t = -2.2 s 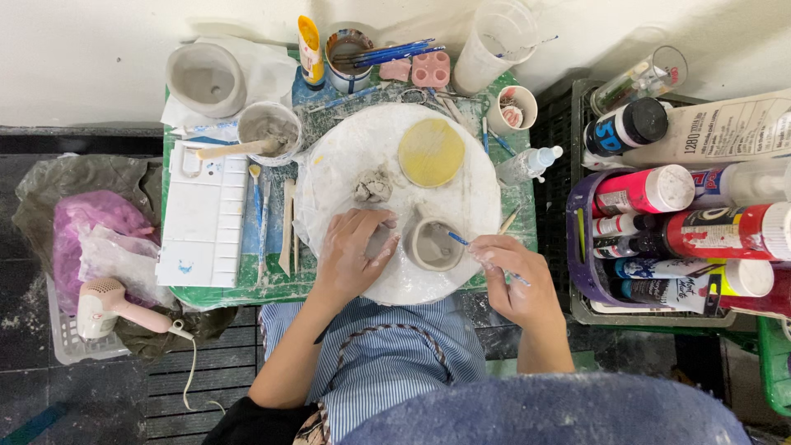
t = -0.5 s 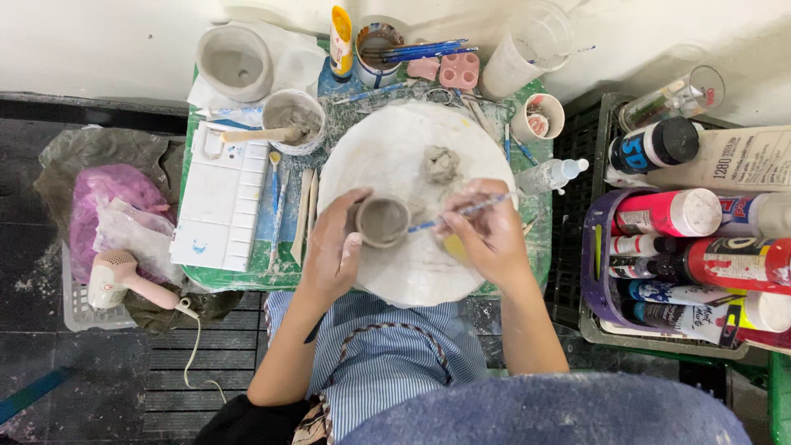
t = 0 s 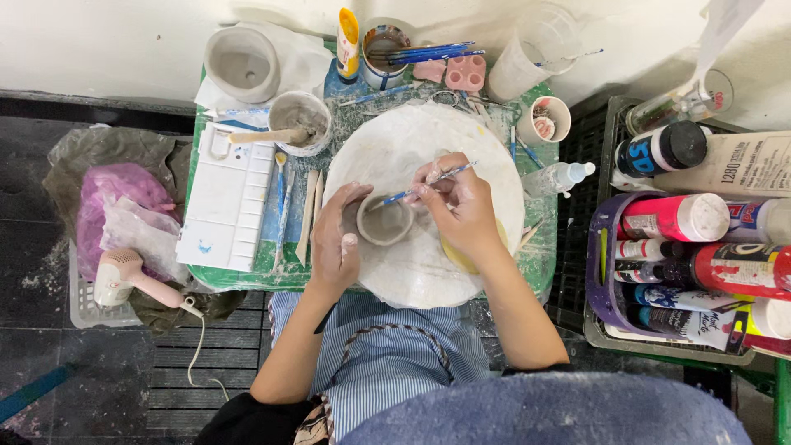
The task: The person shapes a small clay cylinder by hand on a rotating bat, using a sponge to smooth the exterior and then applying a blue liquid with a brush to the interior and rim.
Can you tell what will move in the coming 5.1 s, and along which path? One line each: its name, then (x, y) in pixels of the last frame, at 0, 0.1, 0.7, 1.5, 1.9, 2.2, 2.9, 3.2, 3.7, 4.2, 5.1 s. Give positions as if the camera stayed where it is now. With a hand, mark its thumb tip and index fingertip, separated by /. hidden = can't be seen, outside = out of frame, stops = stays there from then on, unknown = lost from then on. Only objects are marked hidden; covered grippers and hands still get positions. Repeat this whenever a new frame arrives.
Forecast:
blue paintbrush: (423, 185) (422, 186) (429, 187) (456, 236) (444, 243) (463, 262) (441, 242) (441, 251) (434, 246) (474, 243) (464, 237)
small gray clay cup: (384, 218) (385, 218) (385, 219) (390, 228) (394, 237) (396, 239) stops
left hand: (353, 228)/(352, 183) (354, 227)/(353, 184) (357, 226)/(353, 185) (384, 246)/(366, 201) (389, 248)/(370, 198) (385, 247)/(374, 202) (390, 234)/(383, 199) stops
right hand: (422, 188)/(434, 172) (423, 186)/(436, 172) (427, 186)/(440, 176) (447, 230)/(462, 231) (439, 239)/(444, 239) (450, 254)/(462, 252) (426, 236)/(442, 231) (424, 243)/(441, 240) (418, 240)/(432, 236) (461, 237)/(474, 235) (454, 236)/(463, 226)

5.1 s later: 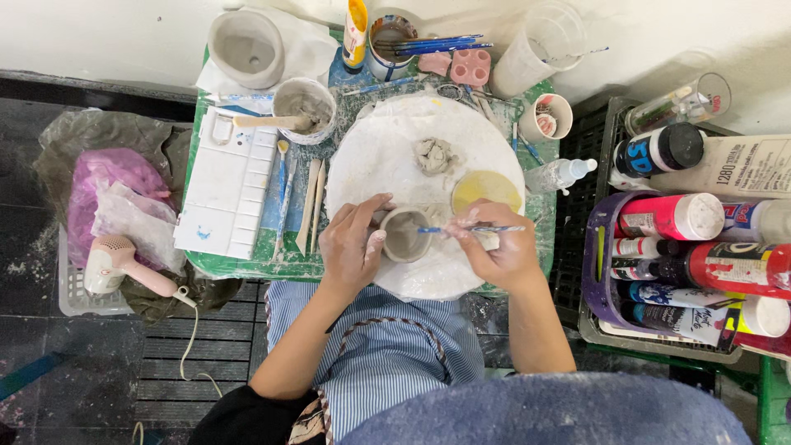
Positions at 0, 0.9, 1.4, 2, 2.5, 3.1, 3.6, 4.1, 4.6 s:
blue paintbrush: (467, 230) (462, 238) (506, 247) (503, 245) (497, 247) (498, 252) (476, 275) (530, 249) (500, 245)
small gray clay cup: (404, 235) (403, 233) (439, 240) (449, 240) stops
left hand: (388, 224)/(385, 194) (384, 226)/(383, 196) (426, 271)/(417, 212) (439, 277)/(430, 211) stops
right hand: (456, 229)/(466, 219) (458, 234)/(456, 222) (498, 234)/(506, 222) (488, 241)/(489, 222) (484, 239)/(486, 231) (487, 247)/(486, 238) (472, 276)/(468, 264) (531, 244)/(529, 232) (500, 242)/(492, 232)

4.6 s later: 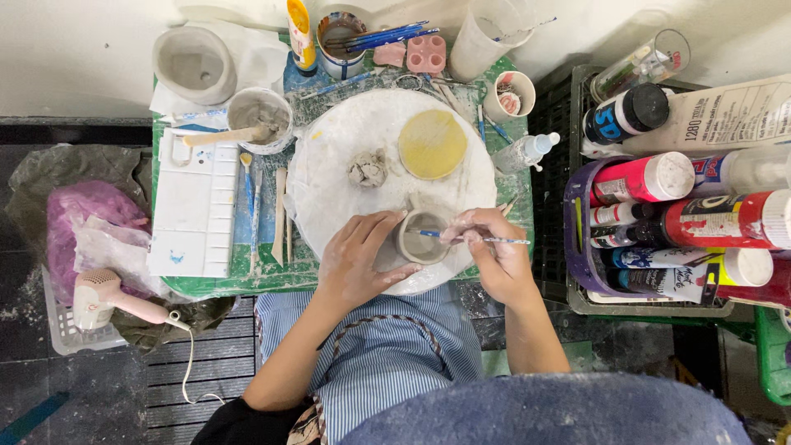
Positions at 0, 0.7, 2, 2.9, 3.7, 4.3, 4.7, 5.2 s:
blue paintbrush: (470, 237) (496, 240) (484, 235) (480, 231) (475, 232) (474, 237) (489, 242) (499, 239)
right hand: (469, 234)/(460, 225) (488, 239)/(492, 223) (473, 233)/(466, 223) (470, 229)/(461, 221) (466, 229)/(459, 217) (465, 239)/(447, 231) (486, 245)/(467, 233) (489, 239)/(480, 231)

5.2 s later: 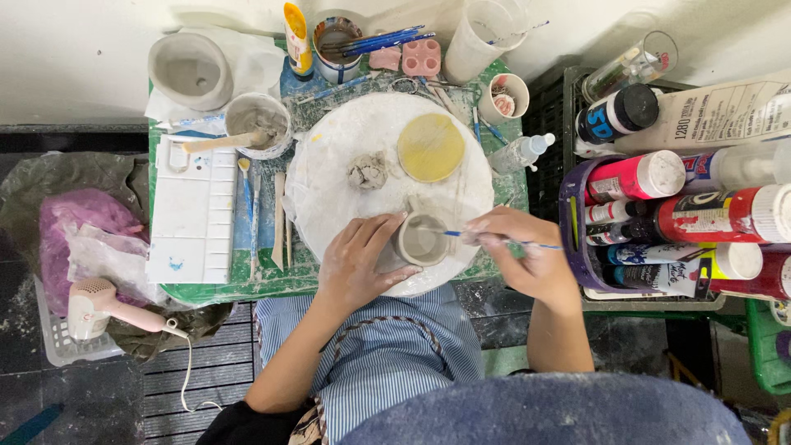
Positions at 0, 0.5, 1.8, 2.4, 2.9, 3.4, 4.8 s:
blue paintbrush: (494, 239) (466, 265) (465, 248) (463, 250) (459, 262) (473, 260) (430, 253)
small gray clay cup: (421, 239) (421, 238) (421, 238) (420, 238) (419, 240) (422, 240) (371, 238)
left hand: (414, 276)/(399, 215) (414, 273)/(399, 213) (414, 275)/(399, 216) (414, 276)/(399, 215) (414, 278)/(410, 221) (414, 276)/(396, 209) (386, 274)/(343, 201)
right hand: (485, 238)/(476, 230) (456, 259)/(443, 244) (458, 248)/(439, 236) (457, 250)/(441, 236) (450, 263)/(436, 240) (464, 253)/(459, 242) (420, 252)/(402, 242)

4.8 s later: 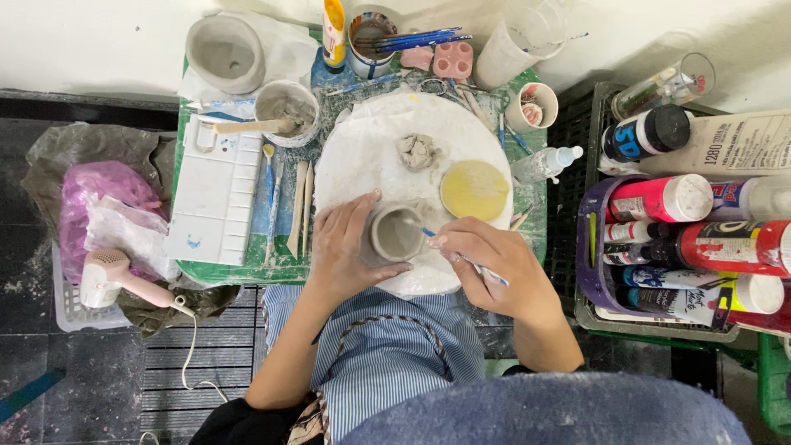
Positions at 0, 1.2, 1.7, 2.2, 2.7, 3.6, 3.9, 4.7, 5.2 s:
blue paintbrush: (460, 253) (460, 241) (465, 256) (512, 245) (454, 260) (429, 270) (438, 271) (440, 241) (441, 247)
small gray clay cup: (397, 234) (409, 243) (410, 241) (394, 230) (382, 225) stops
left hand: (408, 271)/(373, 194) (431, 277)/(386, 210) (432, 276)/(385, 206) (394, 270)/(364, 195) (408, 256)/(348, 189) (411, 255)/(350, 191) stops
right hand: (448, 252)/(434, 240) (448, 241)/(441, 218) (455, 253)/(445, 239) (499, 243)/(511, 231) (438, 248)/(453, 255) (415, 257)/(428, 267) (419, 260)/(433, 269) (426, 237)/(436, 238) (426, 243)/(436, 244)

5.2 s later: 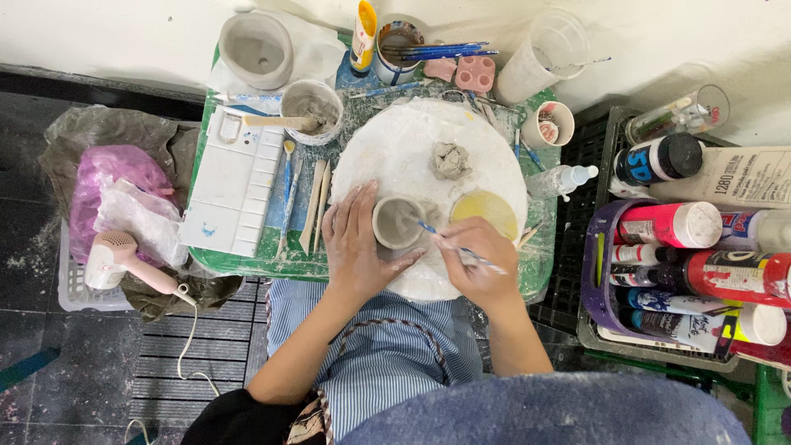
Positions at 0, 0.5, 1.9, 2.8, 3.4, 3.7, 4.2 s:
blue paintbrush: (455, 245) (444, 245) (504, 198) (428, 167) (436, 178) (425, 169) (435, 164)
left hand: (424, 253)/(373, 186) (423, 255)/(372, 186) (397, 243)/(346, 174) stops
right hand: (440, 240)/(451, 241) (435, 240)/(445, 244) (480, 190)/(497, 189) (419, 169)/(423, 158) (424, 182)/(420, 171) (416, 172)/(416, 162) (426, 163)/(426, 151)

